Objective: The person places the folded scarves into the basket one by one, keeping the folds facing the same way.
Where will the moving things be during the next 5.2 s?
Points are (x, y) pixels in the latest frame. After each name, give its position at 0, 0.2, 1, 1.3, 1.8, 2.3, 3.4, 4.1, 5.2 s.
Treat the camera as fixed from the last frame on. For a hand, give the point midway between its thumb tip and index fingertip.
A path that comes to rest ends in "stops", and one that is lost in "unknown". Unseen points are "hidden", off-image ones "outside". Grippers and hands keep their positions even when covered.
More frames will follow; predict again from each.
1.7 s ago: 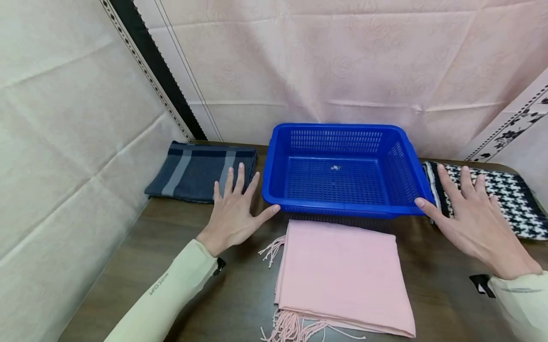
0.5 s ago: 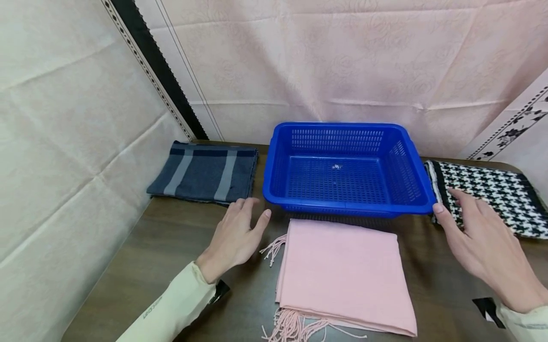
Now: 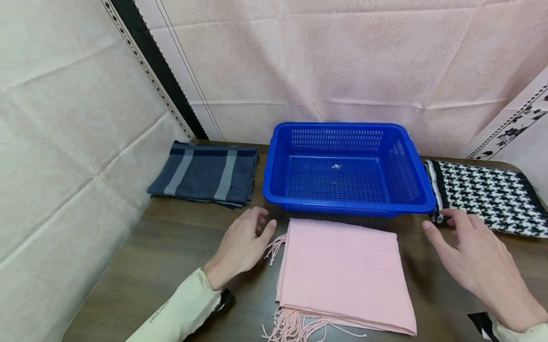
left hand: (270, 217) (274, 222) (281, 235) (285, 240) (288, 252) stops
right hand: (434, 217) (425, 225) (397, 244) (393, 249) (388, 262) (391, 257) (392, 254) (395, 256) (407, 255)

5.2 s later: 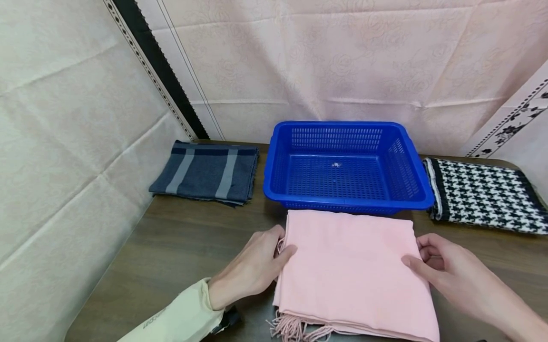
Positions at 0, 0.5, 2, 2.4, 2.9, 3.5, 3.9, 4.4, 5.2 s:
pink fringed scarf: (353, 272) (356, 269) (362, 249) (364, 241) (363, 229) (363, 217) (361, 211) (360, 199) (360, 186)
left hand: (291, 248) (291, 245) (293, 226) (292, 220) (295, 206) (295, 196) (293, 189) (293, 179) (293, 168)
right hand: (406, 251) (411, 248) (421, 225) (422, 217) (423, 205) (422, 195) (418, 189) (415, 179) (412, 164)

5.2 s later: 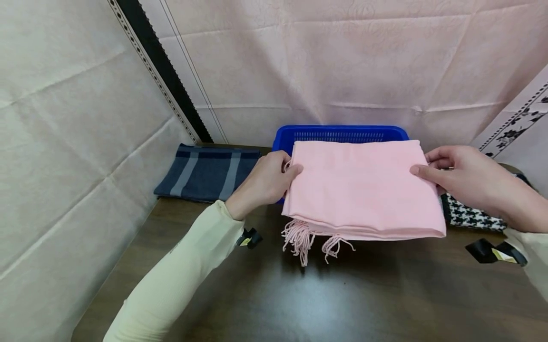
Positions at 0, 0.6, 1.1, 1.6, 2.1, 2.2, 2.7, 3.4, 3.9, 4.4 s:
pink fringed scarf: (360, 188) (361, 179) (360, 172) (358, 166) (357, 161) (356, 160) (356, 155) (351, 156) (348, 158) (345, 161)
left hand: (295, 170) (296, 164) (293, 158) (295, 153) (295, 147) (296, 146) (298, 142) (299, 141) (297, 144) (296, 147)
right hand: (412, 167) (411, 158) (408, 153) (406, 147) (404, 141) (404, 141) (400, 138) (393, 140) (388, 142) (383, 146)

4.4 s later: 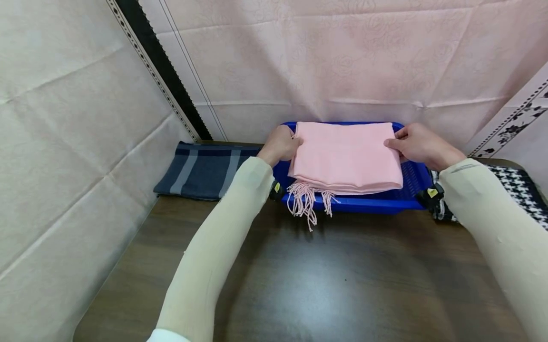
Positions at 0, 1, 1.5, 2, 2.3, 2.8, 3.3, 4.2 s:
pink fringed scarf: (346, 158) (344, 165) (343, 167) (344, 170) stops
left hand: (296, 144) (300, 150) (299, 152) (300, 158) stops
right hand: (383, 143) (378, 153) (374, 156) (374, 160) (375, 162) (376, 163) (376, 164) (379, 167)

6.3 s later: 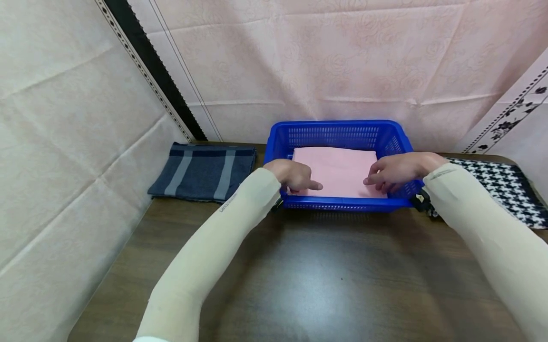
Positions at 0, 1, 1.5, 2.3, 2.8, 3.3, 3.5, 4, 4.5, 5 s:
left hand: (313, 188) (306, 201) (305, 199) (329, 182) (345, 173) (361, 167) (366, 165) (385, 163) (402, 161) (421, 162)
right hand: (364, 183) (363, 190) (362, 188) (376, 184) (403, 171) (432, 162) (442, 160) (463, 160) (471, 160) (486, 160)

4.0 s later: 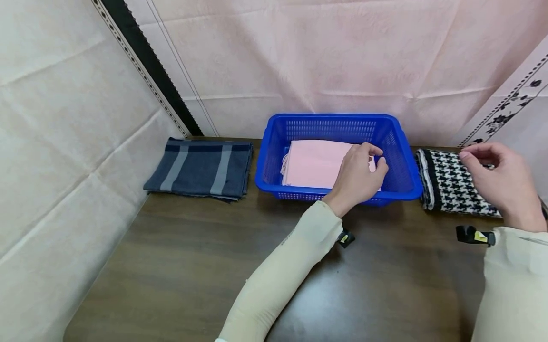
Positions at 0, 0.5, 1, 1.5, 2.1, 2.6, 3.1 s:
left hand: (382, 157) (398, 155) (417, 156) (428, 157) (445, 161) (451, 160) (455, 163)
right hand: (459, 153) (467, 154) (481, 153) (494, 154) (505, 160) (509, 163) (507, 170)

